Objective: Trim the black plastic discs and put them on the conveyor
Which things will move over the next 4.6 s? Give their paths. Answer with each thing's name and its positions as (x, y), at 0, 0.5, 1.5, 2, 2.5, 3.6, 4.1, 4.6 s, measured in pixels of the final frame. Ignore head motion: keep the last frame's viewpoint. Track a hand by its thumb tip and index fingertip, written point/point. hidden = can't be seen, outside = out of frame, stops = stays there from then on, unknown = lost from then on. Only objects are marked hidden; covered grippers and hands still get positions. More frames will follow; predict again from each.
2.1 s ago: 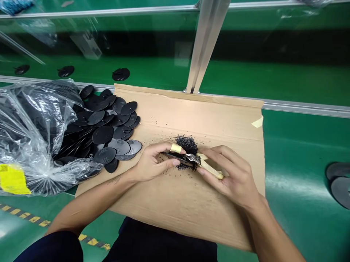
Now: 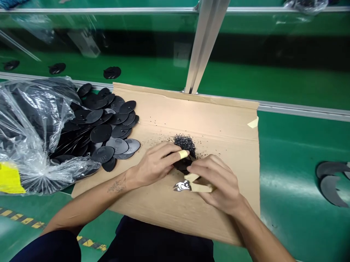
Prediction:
yellow-handled cutters: (194, 185) (209, 162) (205, 164) (212, 149) (218, 139) (223, 156) (227, 147) (227, 147)
black plastic disc: (185, 163) (184, 160) (184, 162) (183, 148) (174, 121) (159, 89) (144, 79) (144, 79)
left hand: (172, 156)/(186, 155) (173, 155)/(184, 150) (180, 160)/(188, 153) (185, 155)/(184, 152) (158, 119)/(167, 118) (171, 81)/(167, 86) unknown
right hand: (194, 171)/(190, 168) (207, 156)/(203, 148) (209, 159)/(202, 155) unknown

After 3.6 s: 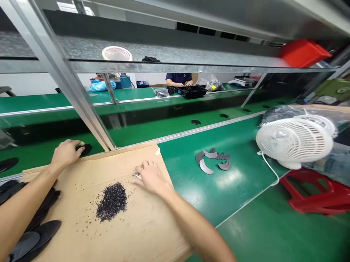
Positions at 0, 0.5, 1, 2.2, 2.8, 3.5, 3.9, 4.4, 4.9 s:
yellow-handled cutters: (139, 176) (138, 169) stops
black plastic disc: (83, 150) (60, 148) stops
black plastic disc: (23, 245) (23, 245) (23, 245) (23, 245) (23, 245) outside (79, 190) (97, 193) (104, 201)
curved black plastic piece: (196, 122) (196, 122) (188, 121) (101, 175) (99, 161) (90, 172) (104, 183) (103, 196) hidden
right hand: (134, 178)/(138, 171) (188, 126)/(190, 125) (187, 122)/(186, 121) (100, 143)/(93, 153) (81, 159)/(89, 159) (67, 168)/(81, 165) (89, 184)/(99, 172) (90, 192)/(100, 193) (90, 196)/(100, 199)

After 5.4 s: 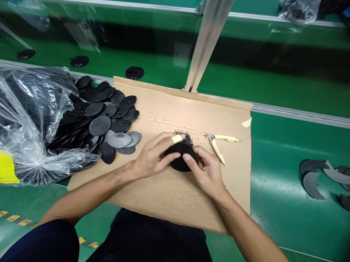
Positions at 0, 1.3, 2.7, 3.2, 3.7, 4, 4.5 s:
yellow-handled cutters: (218, 143) (218, 143) hidden (194, 150) (196, 151) (193, 150) (200, 160)
black plastic disc: (181, 156) (177, 161) (167, 140) (170, 148) (169, 147) (168, 147) (173, 156)
left hand: (179, 153)/(186, 135) (179, 161)/(186, 152) (179, 137)/(179, 133) (181, 149)/(180, 143) (180, 146)/(180, 139) (182, 147)/(181, 140) (176, 152)/(177, 147)
right hand: (184, 152)/(184, 158) (184, 159)/(176, 157) unknown

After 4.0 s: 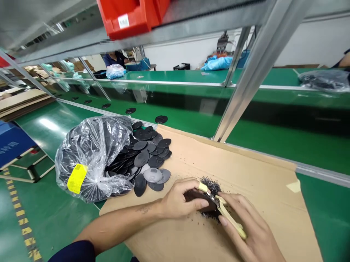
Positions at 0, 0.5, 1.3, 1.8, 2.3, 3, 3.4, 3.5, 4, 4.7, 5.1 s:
yellow-handled cutters: (226, 212) (236, 228) (240, 230) (238, 225) (227, 218) (231, 217) (235, 217) (240, 215) (235, 230) (233, 218) (232, 218)
black plastic disc: (200, 200) (200, 210) (192, 201) (203, 204) (199, 204) (199, 204) (201, 204) (200, 199) (209, 209) stops
left hand: (213, 205)/(211, 195) (206, 208)/(206, 202) (199, 200)/(197, 190) (203, 208)/(202, 194) (204, 208)/(205, 197) (205, 207)/(206, 198) (206, 206)/(212, 198) (205, 204)/(208, 194) (199, 202)/(212, 200) (202, 206)/(210, 202) (203, 208)/(211, 203)
right hand: (226, 213)/(219, 195) (225, 226)/(223, 205) (226, 235)/(225, 207) (220, 223)/(218, 202) (221, 218)/(218, 198) (227, 214)/(223, 203) (230, 214)/(228, 199) (229, 214)/(230, 199) (227, 220)/(223, 208) (231, 211)/(224, 201) (234, 208)/(226, 204)

